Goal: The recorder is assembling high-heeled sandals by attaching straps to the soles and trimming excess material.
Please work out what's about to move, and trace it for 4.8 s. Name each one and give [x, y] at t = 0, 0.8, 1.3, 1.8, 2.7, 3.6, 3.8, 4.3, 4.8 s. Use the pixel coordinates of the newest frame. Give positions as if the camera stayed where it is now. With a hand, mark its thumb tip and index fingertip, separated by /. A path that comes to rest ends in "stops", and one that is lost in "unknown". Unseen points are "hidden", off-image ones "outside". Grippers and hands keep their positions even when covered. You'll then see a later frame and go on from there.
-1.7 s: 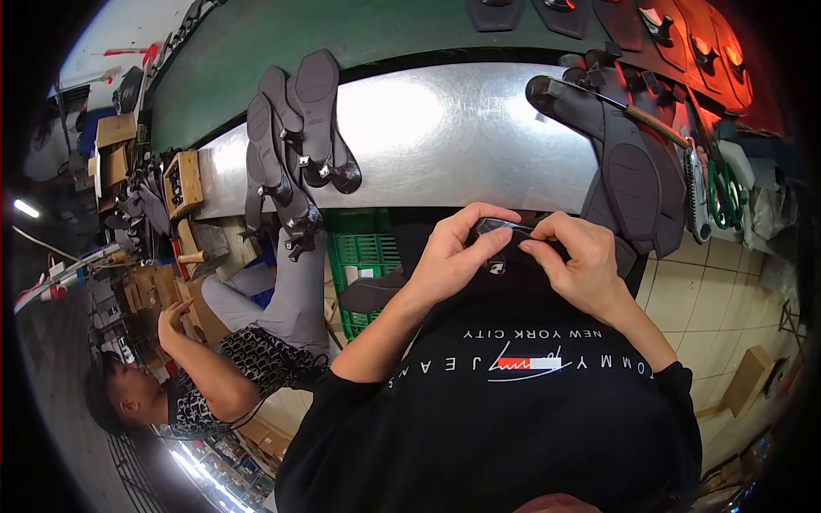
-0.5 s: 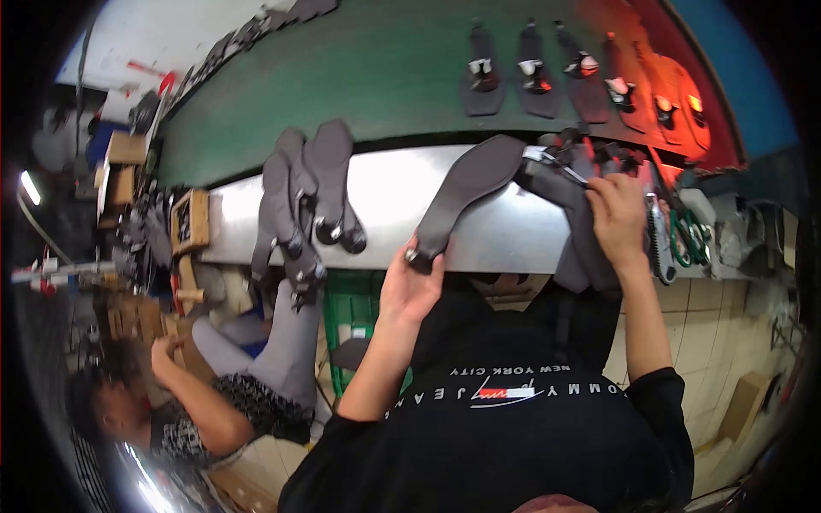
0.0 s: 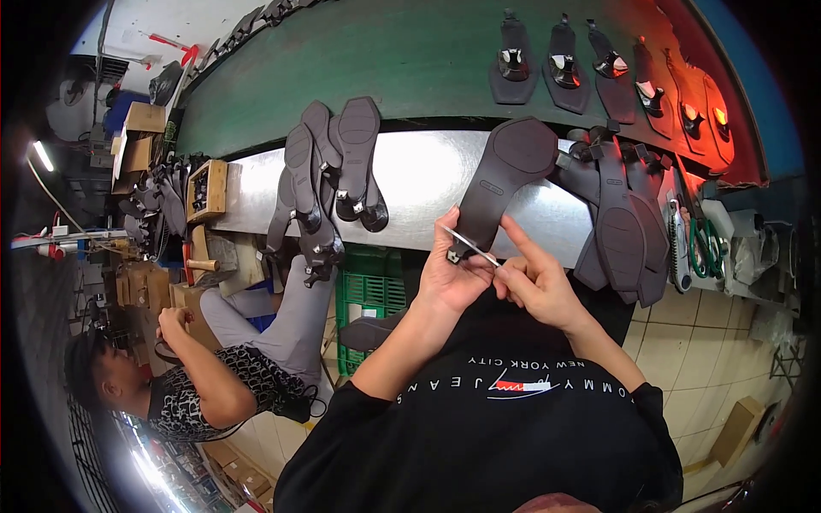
black high-heeled sandal sole: [500, 182] [512, 200] [540, 206] [513, 152] [419, 138] [311, 171] stops
thin metal tool with wooden handle: [494, 262] [490, 264] [486, 260] [488, 259] [468, 293] [500, 258] [502, 256] [669, 236] [647, 232]
pair of black heeled soles: [371, 332] [371, 332] [371, 332] [371, 332] [371, 332] [379, 332] [384, 329] [470, 199] [635, 232]
left hand: [451, 207]/[464, 213] [404, 212]/[456, 226] [381, 211]/[454, 237] [406, 186]/[438, 232] [338, 195]/[366, 195] [390, 345]/[380, 308] [377, 353]/[363, 342] [486, 265]/[480, 245] [561, 182]/[560, 187]
right hand: [506, 273]/[498, 222] [499, 267]/[487, 231] [500, 270]/[496, 262] [498, 271]/[496, 268] [482, 304]/[488, 304] [508, 265]/[509, 274] [515, 267]/[515, 274] [650, 248]/[640, 253] [650, 245]/[651, 248]

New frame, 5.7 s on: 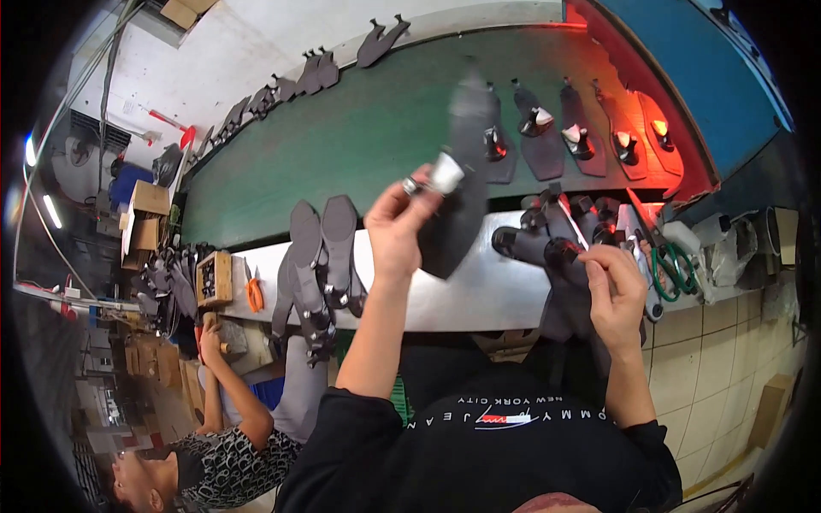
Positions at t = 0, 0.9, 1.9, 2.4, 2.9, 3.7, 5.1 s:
black high-heeled sandal sole: [458, 180] [504, 323] [501, 333] [490, 331] [493, 326] [493, 323] [485, 341]
left hand: [437, 199]/[425, 178] [462, 327]/[463, 294] [467, 341]/[474, 315] [453, 341]/[465, 314] [460, 330]/[474, 294] [468, 321]/[477, 292] [477, 331]/[484, 328]
right hand: [585, 268]/[587, 259] [515, 356]/[519, 310] [509, 354]/[505, 312] [503, 351]/[497, 312] [506, 341]/[497, 319] [498, 355]/[500, 334] [500, 343]/[511, 338]

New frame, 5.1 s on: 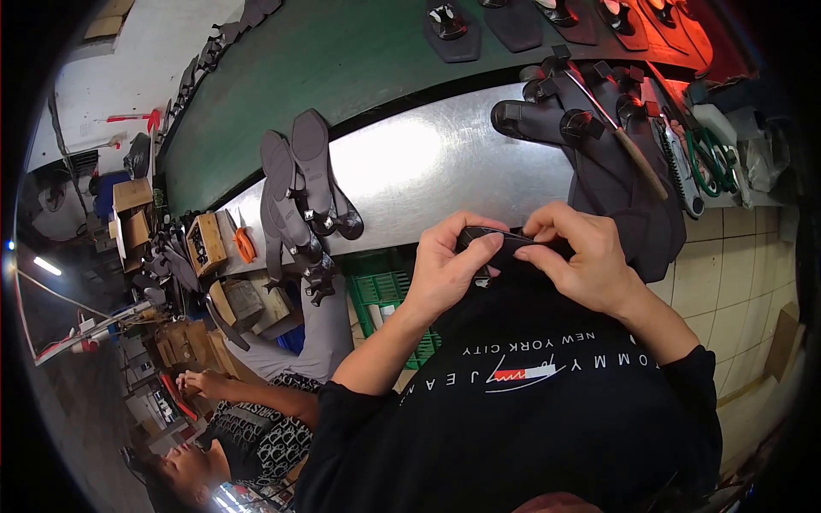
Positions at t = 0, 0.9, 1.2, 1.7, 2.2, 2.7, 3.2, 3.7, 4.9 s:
black high-heeled sandal sole: [507, 246] [456, 141] [487, 130] [506, 140] [499, 138] [504, 128] [423, 119] [456, 113] [393, 162]
thin metal tool with wooden handle: [618, 132] [635, 111] [499, 237] [527, 209] [515, 203] [471, 252] [482, 227] [502, 246] [521, 240]
left hand: [495, 234]/[502, 228] [410, 185]/[424, 176] [439, 176]/[462, 177] [434, 176]/[461, 189] [380, 187]/[439, 201] [371, 181]/[433, 195] [391, 173]/[446, 175] [407, 160]/[449, 152] [491, 216]/[465, 165]
right hand: [526, 248]/[539, 240] [636, 133]/[628, 112] [514, 237]/[495, 180] [523, 213]/[500, 191] [521, 213]/[503, 214] [485, 268]/[485, 262] [493, 238]/[500, 238] [500, 260]/[496, 237] [517, 233]/[509, 174]

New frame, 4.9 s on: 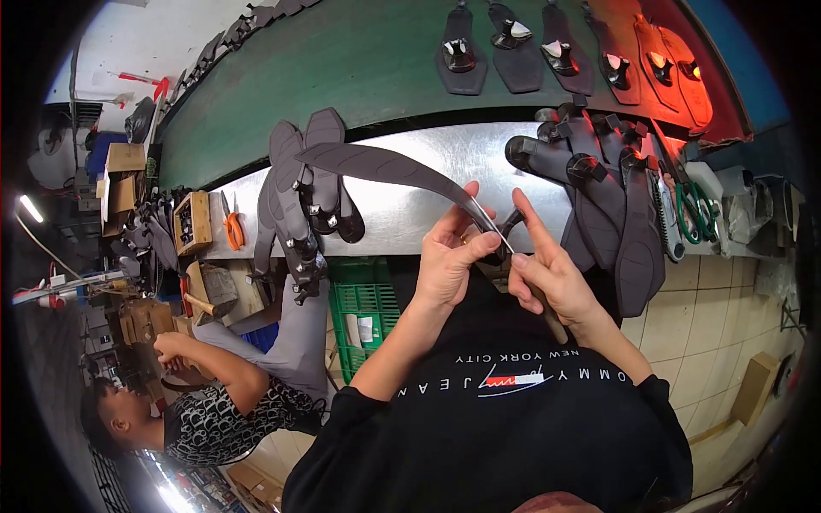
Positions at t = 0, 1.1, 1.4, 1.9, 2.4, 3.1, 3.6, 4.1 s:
black high-heeled sandal sole: [410, 173] [432, 169] [424, 150] [445, 172] [573, 240] [506, 242] [524, 206] [753, 276]
thin metal tool with wooden handle: [520, 263] [541, 255] [549, 233] [583, 224] [648, 250] [564, 283] [576, 241] [760, 331]
left hand: [494, 238]/[474, 189] [487, 236]/[475, 203] [499, 242]/[481, 196] [483, 278]/[488, 222] [465, 296]/[476, 246] [396, 169]/[435, 173] [388, 157]/[434, 150] [554, 222]/[554, 219]
right hand: [518, 255]/[514, 202] [535, 231]/[509, 222] [528, 234]/[519, 212] [569, 206]/[545, 200] [628, 250]/[672, 193] [568, 295]/[569, 274] [584, 253]/[581, 234] [753, 339]/[761, 320]

